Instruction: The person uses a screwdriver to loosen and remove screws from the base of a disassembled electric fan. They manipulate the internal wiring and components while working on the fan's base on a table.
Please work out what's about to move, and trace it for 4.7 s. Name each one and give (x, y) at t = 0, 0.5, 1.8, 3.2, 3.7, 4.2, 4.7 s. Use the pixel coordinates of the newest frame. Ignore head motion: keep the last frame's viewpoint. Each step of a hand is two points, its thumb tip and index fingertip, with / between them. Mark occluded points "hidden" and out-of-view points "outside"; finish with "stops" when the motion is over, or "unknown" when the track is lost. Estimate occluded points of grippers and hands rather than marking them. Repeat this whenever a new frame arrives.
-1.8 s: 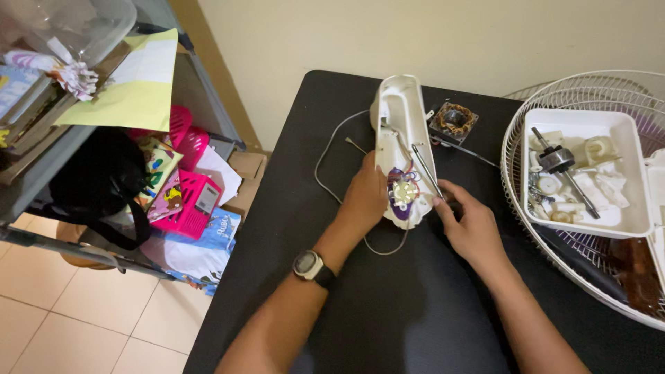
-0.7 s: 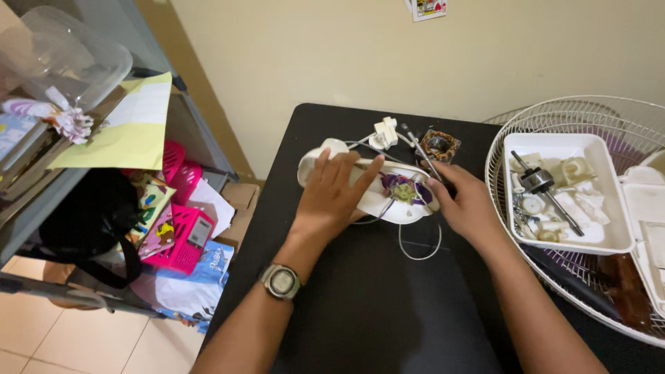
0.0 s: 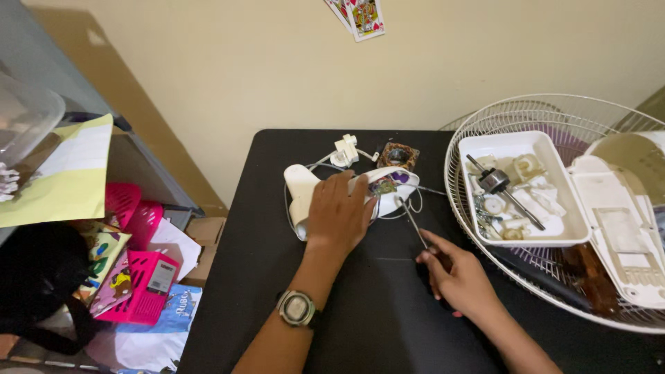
white plastic fan base housing: (351, 197) (349, 206) (341, 204) (345, 210) (341, 213) (349, 204) (349, 202)
screwdriver with black and red handle: (425, 245) (428, 240) (450, 233) (435, 246) (449, 256) (447, 245) (442, 243)
left hand: (375, 199)/(365, 173) (353, 198)/(374, 177) (359, 199)/(377, 167) (366, 198)/(386, 178) (377, 200)/(389, 180) (381, 245)/(392, 177) (373, 235)/(394, 175)
right hand: (424, 258)/(420, 229) (428, 257)/(424, 223) (448, 244)/(441, 220) (441, 269)/(434, 240) (465, 283)/(464, 251) (462, 269)/(461, 248) (454, 266)/(460, 243)

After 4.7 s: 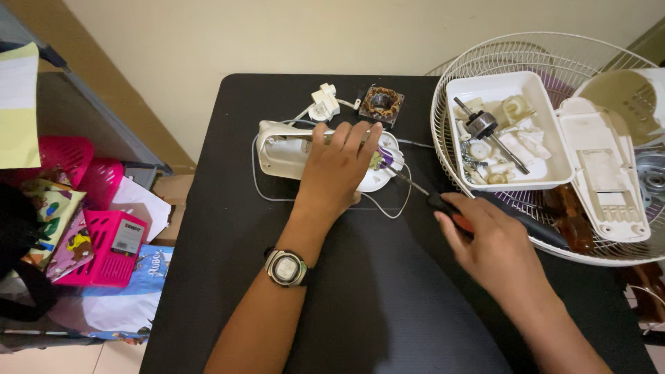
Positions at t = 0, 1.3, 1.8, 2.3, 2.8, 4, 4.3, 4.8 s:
white plastic fan base housing: (328, 156) (315, 161) (314, 157) (310, 158) stops
screwdriver with black and red handle: (429, 195) (418, 184) (429, 177) (414, 178) (418, 175) (412, 181) (411, 176) (404, 176)
left hand: (354, 192)/(377, 124) (350, 192)/(365, 123) (349, 193)/(364, 123) (347, 191)/(361, 121) (349, 192)/(360, 121) (347, 191)/(356, 120) stops
right hand: (441, 218)/(447, 194) (464, 221)/(423, 176) (436, 181)/(447, 179) (440, 197)/(425, 171) (421, 182)/(446, 185) (411, 192)/(438, 198) (430, 192)/(428, 187) (421, 198)/(406, 175)

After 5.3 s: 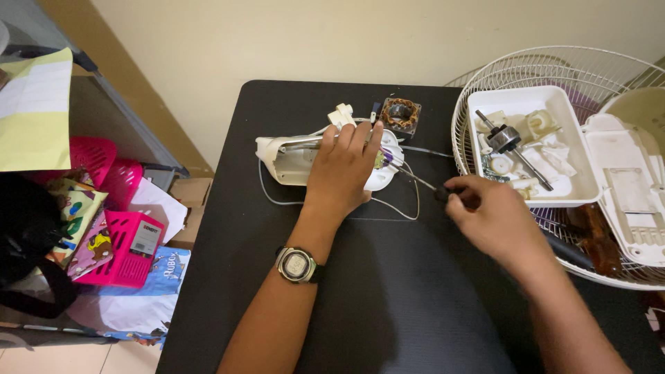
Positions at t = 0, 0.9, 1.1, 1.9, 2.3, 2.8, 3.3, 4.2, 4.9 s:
right hand: (449, 201)/(449, 183) (446, 196)/(456, 185) (447, 203)/(446, 190) (443, 201)/(445, 181) (446, 200)/(460, 196) (448, 195)/(457, 183) (453, 193)/(449, 176) (448, 192)/(458, 186) (445, 196)/(456, 190)

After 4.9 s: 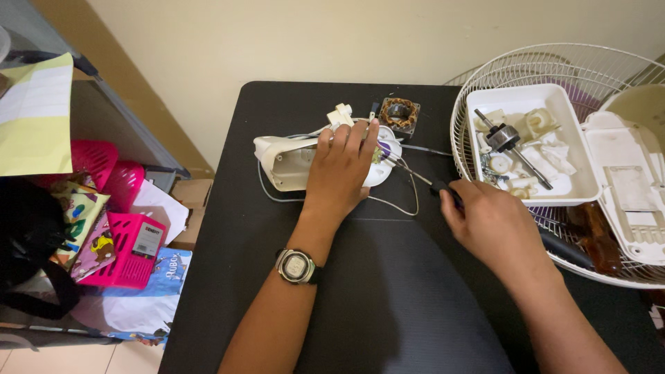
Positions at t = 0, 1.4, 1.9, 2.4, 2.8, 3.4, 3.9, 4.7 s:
screwdriver with black and red handle: (433, 185) (435, 185) (434, 185) (435, 183) (437, 185) (439, 190) (440, 190) (462, 179)
right hand: (443, 194)/(454, 188) (442, 203)/(448, 180) (439, 203)/(445, 181) (448, 203)/(445, 177) (442, 204)/(444, 181) (438, 203)/(451, 181) (440, 200)/(450, 187) (468, 200)/(469, 171)

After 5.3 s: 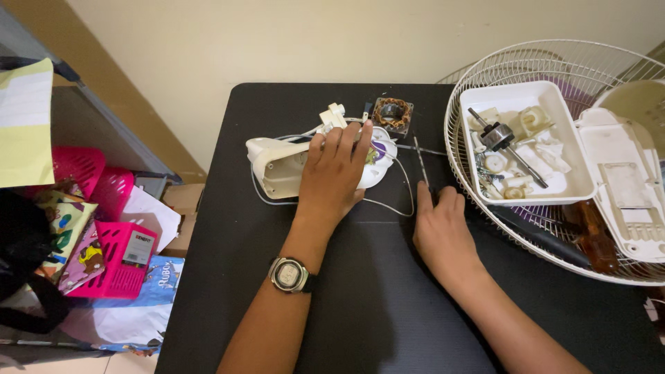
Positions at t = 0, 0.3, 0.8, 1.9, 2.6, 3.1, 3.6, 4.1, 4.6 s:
screwdriver with black and red handle: (427, 187) (413, 183) stops
left hand: (358, 189)/(370, 124) (356, 188)/(368, 124) (353, 184)/(364, 123) (356, 191)/(363, 124) (358, 189)/(362, 123) (358, 190)/(362, 123) (355, 191)/(362, 125) (356, 191)/(361, 128) (347, 175)/(342, 125)
right hand: (430, 220)/(425, 183) (398, 199)/(395, 179) (381, 168)/(379, 153) (384, 166)/(385, 158) (377, 167)/(380, 154) (379, 166)/(385, 156) (397, 198)/(398, 190) (400, 186)/(397, 177) (382, 170)/(382, 155)

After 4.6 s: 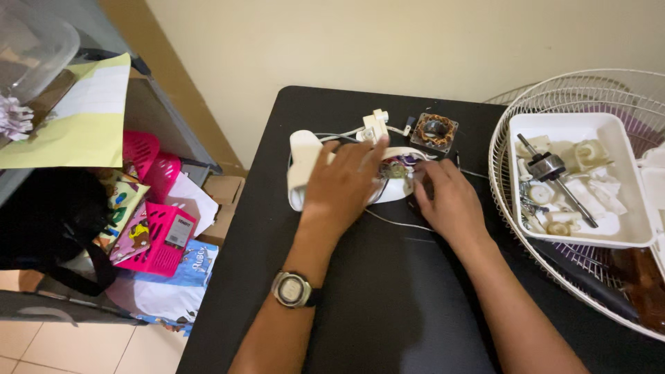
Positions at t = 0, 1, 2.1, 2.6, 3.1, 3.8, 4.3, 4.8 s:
white plastic fan base housing: (359, 175) (354, 176) (356, 174) (354, 175) (356, 183) (361, 194) (359, 182) (363, 183)
screwdriver with black and red handle: (458, 166) (458, 166) (459, 189) (446, 204) (455, 202) (452, 227) (449, 250) (449, 250)
left hand: (381, 184)/(383, 134) (364, 172)/(354, 154) (369, 172)/(356, 153) (370, 171)/(356, 150) (368, 172)/(357, 165) (387, 180)/(368, 181) (351, 159)/(353, 152) (357, 178)/(357, 158)
right hand: (417, 183)/(420, 169) (405, 173)/(407, 164) (453, 211)/(459, 191) (448, 220)/(446, 180) (456, 224)/(462, 190) (437, 203)/(438, 176) (437, 176)/(422, 173) (430, 189)/(426, 168)

